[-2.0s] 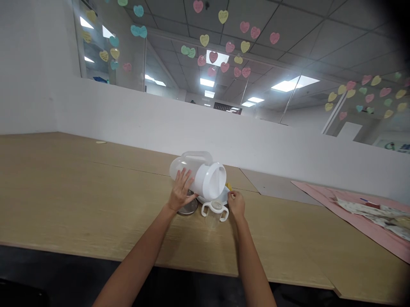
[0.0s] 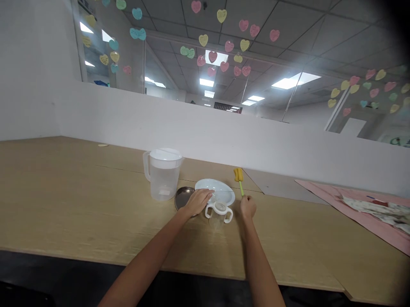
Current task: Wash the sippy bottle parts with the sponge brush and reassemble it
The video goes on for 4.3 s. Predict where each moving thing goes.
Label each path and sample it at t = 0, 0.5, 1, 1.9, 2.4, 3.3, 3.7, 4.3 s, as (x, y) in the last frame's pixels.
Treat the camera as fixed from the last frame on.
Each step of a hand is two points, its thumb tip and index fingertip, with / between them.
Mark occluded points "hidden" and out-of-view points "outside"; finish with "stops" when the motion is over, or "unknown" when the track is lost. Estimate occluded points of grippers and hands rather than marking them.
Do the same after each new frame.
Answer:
yellow sponge brush with green handle: (240, 183) (238, 184) (238, 184) (225, 190) (226, 191) (221, 194) (226, 185) (238, 189)
clear nipple with weighted straw: hidden (202, 188) (203, 190) (208, 183) (207, 187) (197, 175) (191, 175) hidden
left hand: (210, 192)/(214, 187) (214, 196)/(217, 197) (215, 194)/(216, 198) (211, 187)/(209, 181) (210, 184)/(211, 190) (198, 175)/(201, 178) (190, 174)/(194, 177) (190, 191)/(191, 190)
right hand: (248, 197)/(243, 198) (245, 197)/(240, 199) (244, 197)/(240, 200) (238, 198)/(235, 203) (238, 198)/(235, 204) (235, 198)/(233, 202) (239, 195)/(236, 195) (257, 192)/(253, 194)

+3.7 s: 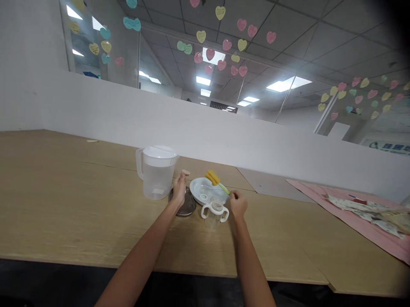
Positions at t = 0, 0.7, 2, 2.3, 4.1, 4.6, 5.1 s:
yellow sponge brush with green handle: (220, 184) (232, 188) (219, 187) (220, 188) (232, 194) (228, 195) (230, 196)
clear nipple with weighted straw: (185, 174) hidden (175, 196) stops
clear bottle cap: hidden hidden (203, 184) (204, 186) hidden (182, 193) (182, 193)
left hand: (184, 173)/(188, 176) (184, 190)/(184, 189) (202, 190)/(203, 180) (203, 190)/(202, 178) (187, 191)/(187, 183) (205, 193)/(207, 195) (212, 193)/(210, 192)
right hand: (233, 194)/(229, 194) (250, 191)/(246, 192) (234, 187)/(230, 189) (236, 186)/(233, 189) (251, 190)/(244, 192) (249, 192)/(243, 194) (250, 193)/(244, 197)

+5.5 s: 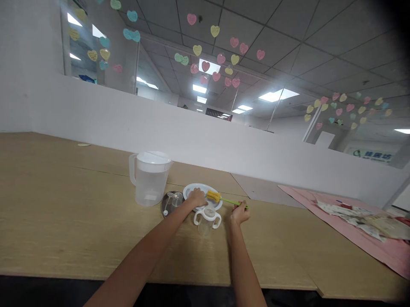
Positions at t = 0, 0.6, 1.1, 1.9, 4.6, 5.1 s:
yellow sponge brush with green handle: (226, 200) (218, 197) (221, 200) (215, 202) hidden (222, 200)
white screw collar ring: (198, 205) (198, 205) (198, 205) (189, 201) (187, 202) (178, 210)
left hand: (208, 204)/(203, 202) (198, 198)/(198, 196) (187, 195)/(184, 200) (189, 199)/(189, 196) (192, 204)/(192, 198) (219, 230)/(215, 209)
right hand: (245, 201)/(239, 203) (238, 194)/(234, 199) (241, 197)/(237, 200) (231, 192)/(226, 199) unknown

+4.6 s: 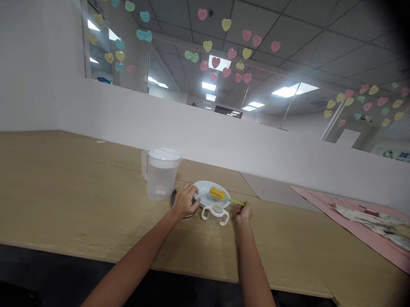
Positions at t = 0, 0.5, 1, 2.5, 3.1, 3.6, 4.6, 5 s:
yellow sponge brush with green handle: hidden (230, 197) (228, 189) (231, 199) (231, 197) (231, 210) stops
clear sippy bottle with white handles: (215, 215) (221, 217) (198, 193) (216, 211) (216, 215) stops
clear nipple with weighted straw: hidden (178, 197) (178, 197) (178, 197) (178, 197) (178, 197) (185, 186) (201, 187)
white screw collar ring: (196, 198) (187, 205) stops
thin wire straw brush: hidden hidden hidden (213, 191) (213, 191) (216, 191) (222, 190) (221, 191)
left hand: (200, 200)/(200, 195) (227, 227)/(223, 206) (207, 195)/(205, 183) (220, 215)/(217, 200) (219, 220)/(216, 208) (209, 208)/(206, 202) (180, 191)/(184, 188) (203, 187)/(203, 183)

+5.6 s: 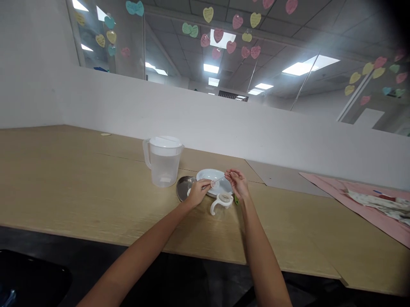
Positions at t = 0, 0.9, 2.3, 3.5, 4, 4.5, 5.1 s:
right hand: (231, 173)/(231, 171) (223, 176)/(222, 179) (222, 177)/(221, 178) (221, 176)/(221, 175) (233, 171)/(233, 172) (247, 172)/(245, 172) (225, 180)/(224, 178)

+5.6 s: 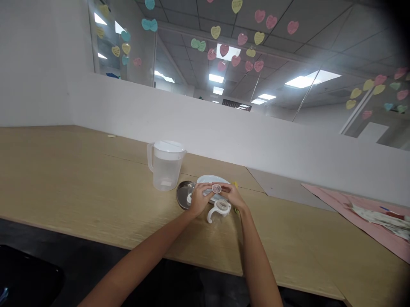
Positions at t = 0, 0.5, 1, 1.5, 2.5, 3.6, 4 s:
clear nipple with weighted straw: (217, 188) (217, 195) (237, 176) (234, 180) (224, 195) (224, 204) (224, 204)
white screw collar ring: (190, 199) (190, 199) (190, 199) (190, 199) hidden (197, 187) (215, 191)
left hand: (215, 191)/(216, 188) (214, 194)/(218, 195) (221, 207)/(226, 199) (219, 214)/(224, 197) (194, 193)/(196, 185) (190, 184)/(190, 178) (209, 188)/(207, 179)
right hand: (217, 191)/(215, 187) (223, 196)/(217, 195) (236, 177)/(237, 174) (234, 182)/(233, 177) (229, 189)/(220, 197) (231, 192)/(217, 191) (218, 190)/(216, 186)

